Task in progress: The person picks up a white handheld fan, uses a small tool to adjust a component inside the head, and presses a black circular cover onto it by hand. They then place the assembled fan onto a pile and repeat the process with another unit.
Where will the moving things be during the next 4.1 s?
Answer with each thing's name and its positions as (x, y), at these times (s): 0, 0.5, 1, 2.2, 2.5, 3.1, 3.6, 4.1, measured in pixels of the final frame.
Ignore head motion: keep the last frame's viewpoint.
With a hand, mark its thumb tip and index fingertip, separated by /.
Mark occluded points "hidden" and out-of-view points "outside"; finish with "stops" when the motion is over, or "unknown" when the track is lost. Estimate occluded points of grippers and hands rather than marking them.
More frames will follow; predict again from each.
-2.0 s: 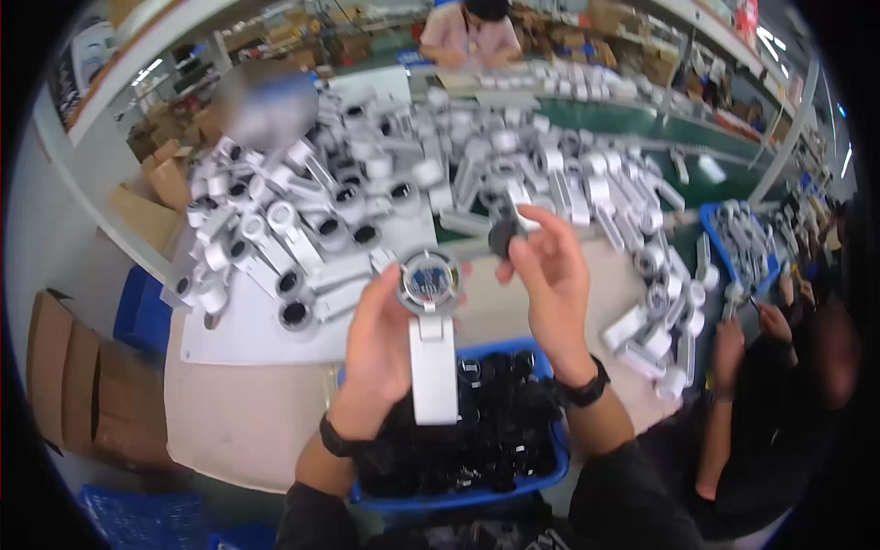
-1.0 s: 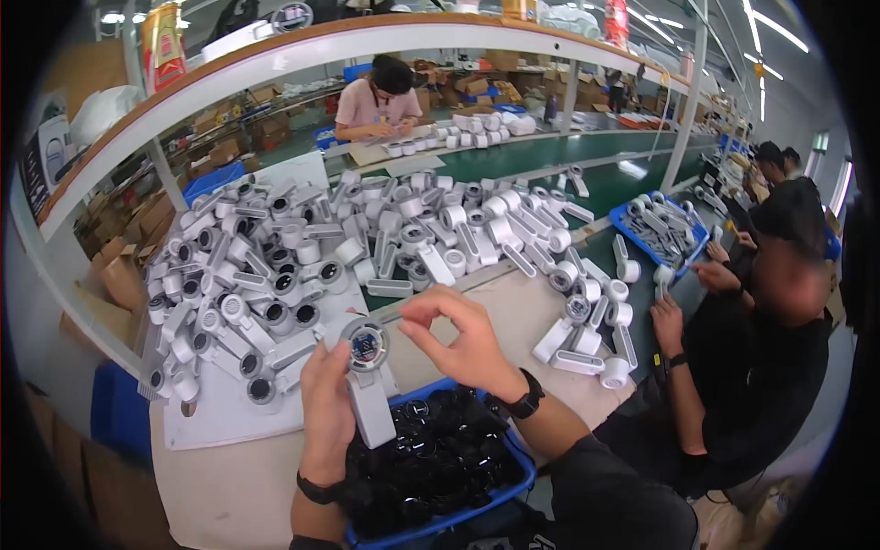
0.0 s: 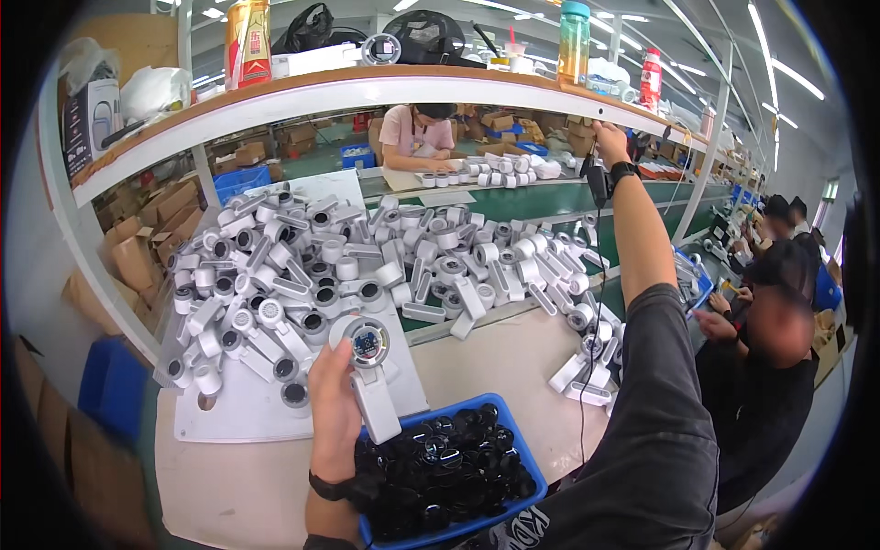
white handheld fan: (370, 375) (365, 373) (367, 375) (342, 373) (339, 370) (334, 370) (329, 373) (336, 371)
purple-handled small screwdriver: hidden (521, 157) (430, 156) hidden hidden hidden hidden hidden
black-handled small screwdriver: hidden (512, 160) (512, 160) hidden hidden (449, 312) hidden hidden
left hand: (341, 342)/(358, 320) (334, 340)/(352, 321) (340, 341)/(351, 318) (302, 340)/(321, 319) (299, 338)/(319, 317) (299, 337)/(320, 318) (279, 345)/(303, 326) (288, 338)/(310, 319)
right hand: (593, 120)/(590, 125) (527, 111)/(519, 113) (430, 106)/(419, 108) (438, 332)/(435, 323) (439, 327)/(437, 320) (441, 319)/(438, 312) (478, 286)/(475, 284) (495, 261)/(487, 265)

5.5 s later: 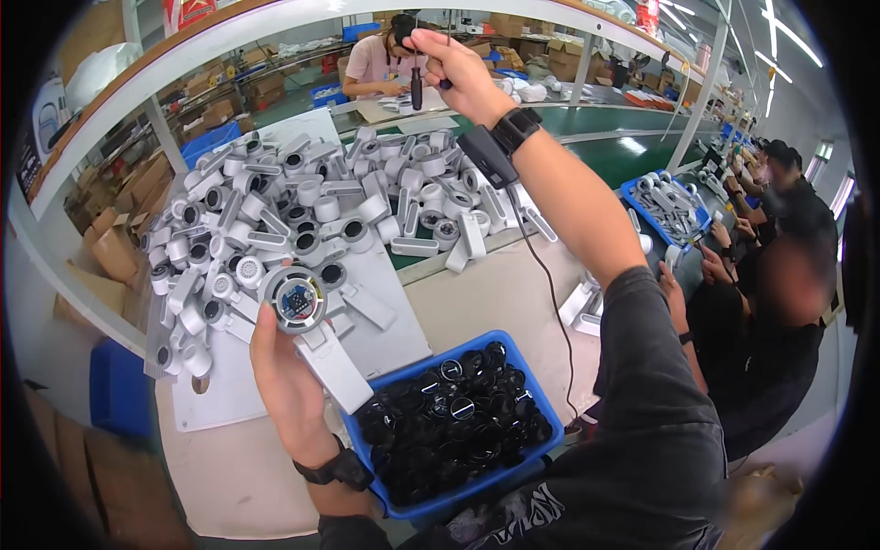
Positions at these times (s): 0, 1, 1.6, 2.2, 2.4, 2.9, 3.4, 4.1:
white handheld fan: (315, 337) (391, 333) (394, 325) (409, 318) (413, 321) (403, 321) (360, 310) (413, 334)
purple-handled small screwdriver: hidden (450, 314) (460, 304) (450, 299) (448, 297) (483, 258) (471, 262) (458, 266)
left hand: (260, 305)/(282, 274) (366, 292)/(380, 270) (374, 294)/(371, 265) (401, 301)/(362, 261) (384, 298)/(368, 264) (370, 293)/(373, 271) (317, 281)/(332, 268) (370, 288)/(406, 269)
right hand: (421, 37)/(414, 35) (447, 320)/(437, 311) (456, 308)/(446, 301) (443, 302)/(437, 293) (443, 304)/(436, 292) (485, 274)/(474, 263) (641, 277)/(638, 260) (437, 274)/(429, 272)

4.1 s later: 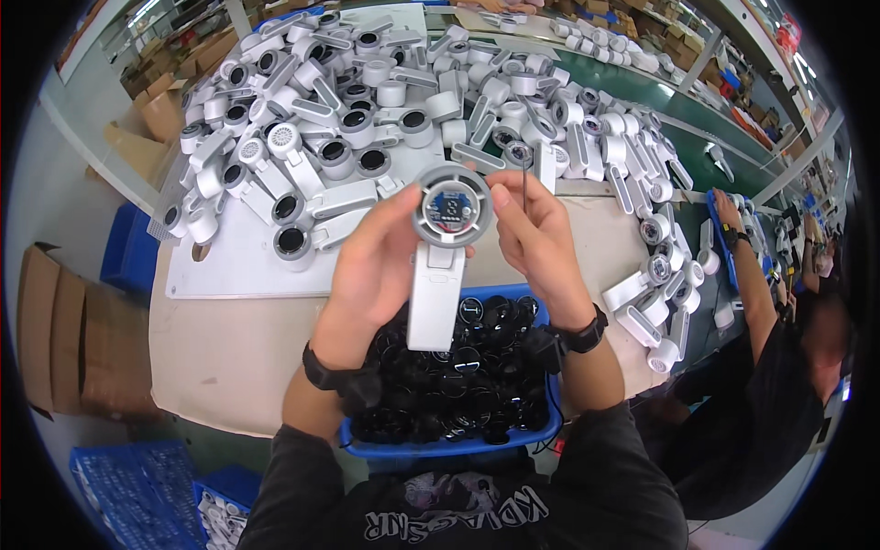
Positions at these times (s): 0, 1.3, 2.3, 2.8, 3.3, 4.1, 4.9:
white handheld fan: (441, 256) (447, 230) (457, 222) (454, 223) (454, 217) (474, 258) (474, 254)
black circular cover: hidden (462, 234) (472, 259) (468, 259) (469, 249) (474, 254) (477, 210)
purple-handled small screwdriver: (525, 192) (585, 250) (617, 284) (627, 265) (619, 265) (585, 264) (557, 212)
left hand: (405, 179)/(461, 171) (418, 187)/(425, 151) (486, 286)/(404, 153) (479, 283)/(400, 157) (482, 274)/(401, 154) (468, 267)/(465, 190) (447, 208)/(452, 157)
right hand: (497, 192)/(488, 187) (484, 250)/(493, 225) (497, 265)/(512, 251) (493, 265)/(514, 244) (488, 252)/(505, 231) (484, 269)/(499, 173) (491, 226)/(486, 161)

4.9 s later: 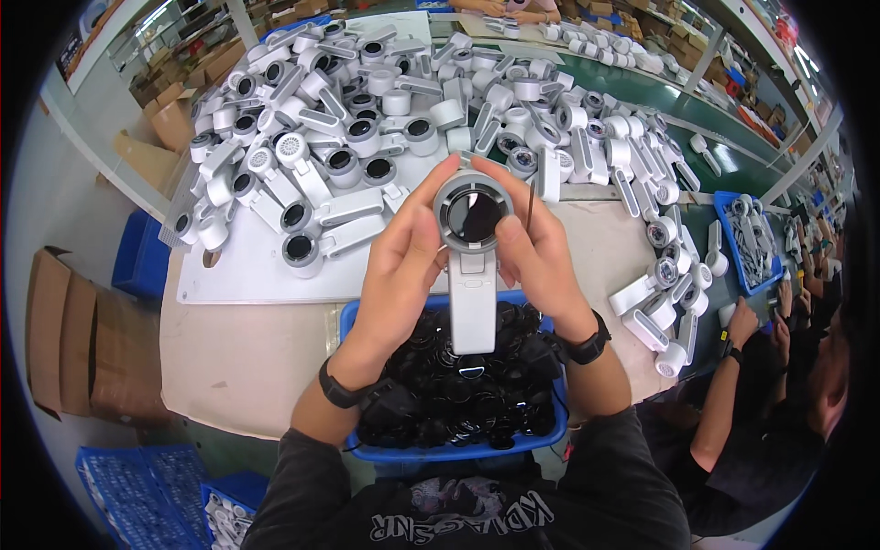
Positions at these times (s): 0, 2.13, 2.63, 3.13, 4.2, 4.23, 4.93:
white handheld fan: (472, 258) (384, 231) (395, 218) (364, 197) hidden hidden hidden
black circular cover: (474, 216) (373, 177) (378, 164) hidden hidden hidden hidden
purple-handled small screwdriver: (531, 213) outside outside outside stops
left hand: (442, 214)/(449, 165) (399, 219)/(358, 134) (388, 199)/(345, 134) (314, 190)/(312, 156) (346, 205)/(353, 174) (359, 208)/(364, 176) (460, 238)/(489, 215)
right hand: (488, 232)/(483, 168) outside (432, 301)/(422, 290) (348, 164)/(351, 183) (524, 230)/(518, 219) (538, 234)/(536, 223) (562, 181)/(557, 192)

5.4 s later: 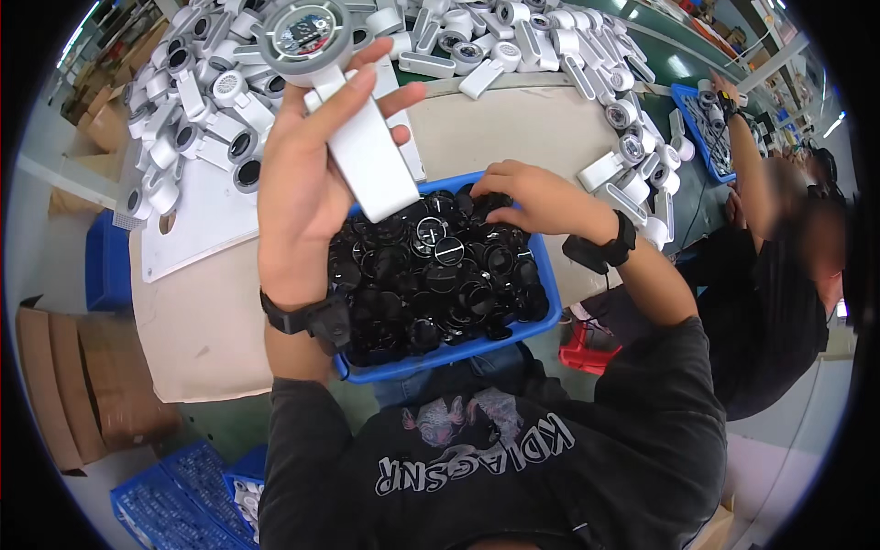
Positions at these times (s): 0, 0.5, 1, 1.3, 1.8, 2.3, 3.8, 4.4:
white handheld fan: (344, 103) (361, 106) (378, 103) (363, 109) (343, 95) (355, 94) (412, 54) (416, 48)
black circular cover: hidden hidden (498, 177) (458, 65) (413, 83) (450, 54) (438, 93) (444, 95)
left hand: (369, 75)/(358, 39) (376, 74)/(386, 51) (396, 76)/(401, 60) (403, 87)/(393, 76) (397, 94)/(366, 70) (364, 68)/(357, 61) (407, 85)/(368, 26) (434, 107)/(363, 24)
right hand: (498, 217)/(478, 195) (502, 229)/(471, 202) (496, 180)/(486, 166) (485, 102)/(492, 77) (478, 71)/(475, 37) (469, 61)/(458, 36) (466, 102)/(467, 79) (458, 102)/(470, 74)

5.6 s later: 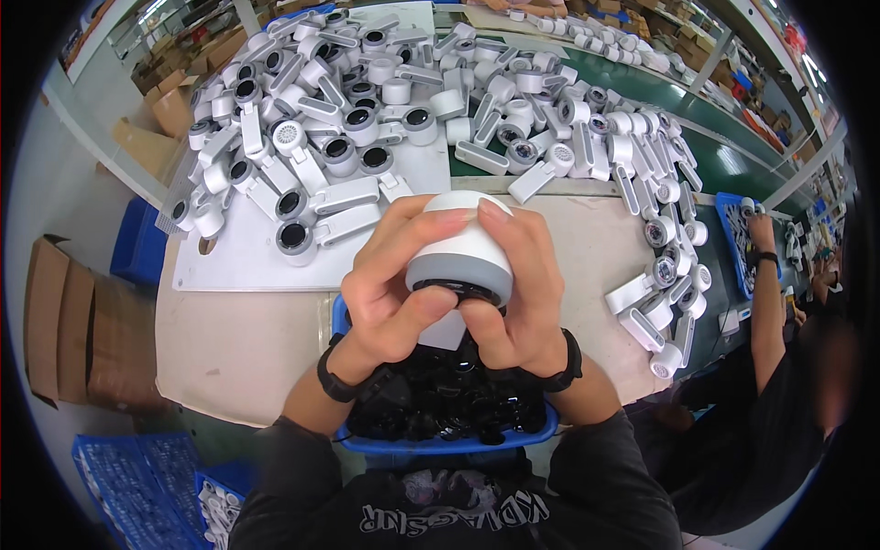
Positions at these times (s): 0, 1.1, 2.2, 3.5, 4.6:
white handheld fan: (457, 264) (497, 122) hidden hidden hidden
black circular cover: (457, 290) (481, 67) hidden hidden hidden
white handheld fan: hidden hidden (519, 128) (561, 169) (335, 214)
left hand: (459, 312)/(458, 214) (386, 179)/(330, 130) (385, 206)/(365, 133) (458, 204)/(499, 205) (306, 162)/(344, 152)
right hand: (458, 306)/(487, 202) (528, 181)/(507, 185) (514, 129)/(511, 119) (578, 238)/(630, 181) (452, 315)/(433, 300)

